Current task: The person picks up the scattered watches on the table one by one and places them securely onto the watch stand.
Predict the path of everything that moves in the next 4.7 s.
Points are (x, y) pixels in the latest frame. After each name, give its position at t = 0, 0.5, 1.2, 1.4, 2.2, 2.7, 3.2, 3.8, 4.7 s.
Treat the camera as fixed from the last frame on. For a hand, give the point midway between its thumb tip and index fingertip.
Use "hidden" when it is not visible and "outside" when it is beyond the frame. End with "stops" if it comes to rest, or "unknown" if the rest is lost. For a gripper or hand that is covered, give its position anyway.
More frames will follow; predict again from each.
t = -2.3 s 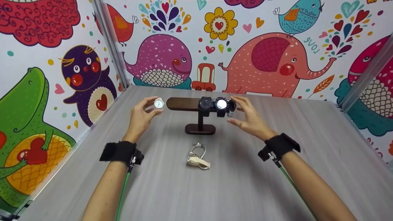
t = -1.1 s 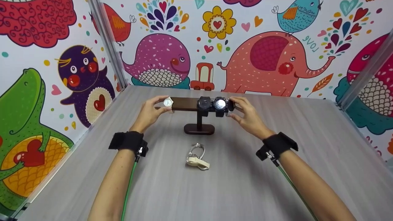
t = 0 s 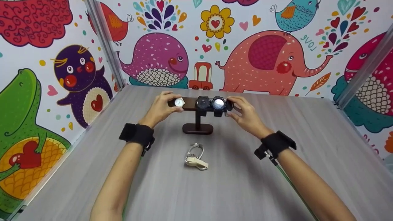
white-faced watch with pale strap: (179, 103) (189, 103) stops
cream watch with yellowish face: (196, 163) (196, 163) (196, 163) (196, 163) (196, 163) (197, 164) (197, 164) (198, 156) (209, 147)
left hand: (181, 106) (191, 106) (195, 107) (200, 118) (196, 162) (194, 168) (194, 165) (197, 150) (212, 134)
right hand: (227, 109) (227, 108) (227, 109) (225, 114) (200, 162) (201, 170) (202, 168) (207, 158) (211, 149)

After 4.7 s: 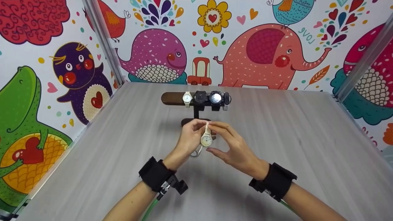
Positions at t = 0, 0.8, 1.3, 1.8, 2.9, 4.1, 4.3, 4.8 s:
cream watch with yellowish face: (206, 140) (217, 131) (215, 133) (211, 130) (157, 99) (164, 97) (165, 96) (170, 96)
left hand: (209, 128) (209, 127) (216, 134) (211, 133) (158, 103) (166, 100) (167, 100) (172, 100)
right hand: (208, 142) (218, 134) (216, 136) (214, 133) (225, 101) stops

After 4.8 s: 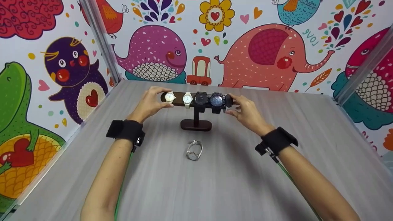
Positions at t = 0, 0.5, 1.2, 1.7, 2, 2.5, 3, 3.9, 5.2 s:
silver metal-band watch: (194, 150) (194, 150) (194, 150) (194, 150) (194, 150) (194, 150) (195, 151) (196, 152) (209, 120)
left hand: (172, 101) (178, 102) (180, 102) (187, 115) (195, 132) (194, 153) (195, 158) (195, 160) (212, 122)
right hand: (227, 106) (226, 106) (227, 106) (228, 114) (218, 127) (199, 147) (195, 154) (199, 160) (206, 123)

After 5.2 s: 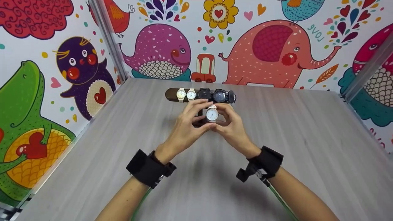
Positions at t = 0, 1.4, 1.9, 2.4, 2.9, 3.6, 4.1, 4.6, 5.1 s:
silver metal-band watch: (212, 115) (218, 117) (193, 107) (168, 100) (157, 94) (168, 92) (169, 92) stops
left hand: (214, 117) (220, 118) (196, 110) (170, 102) (160, 96) (170, 94) (172, 95) stops
right hand: (209, 118) (217, 120) (227, 110) (231, 103) stops

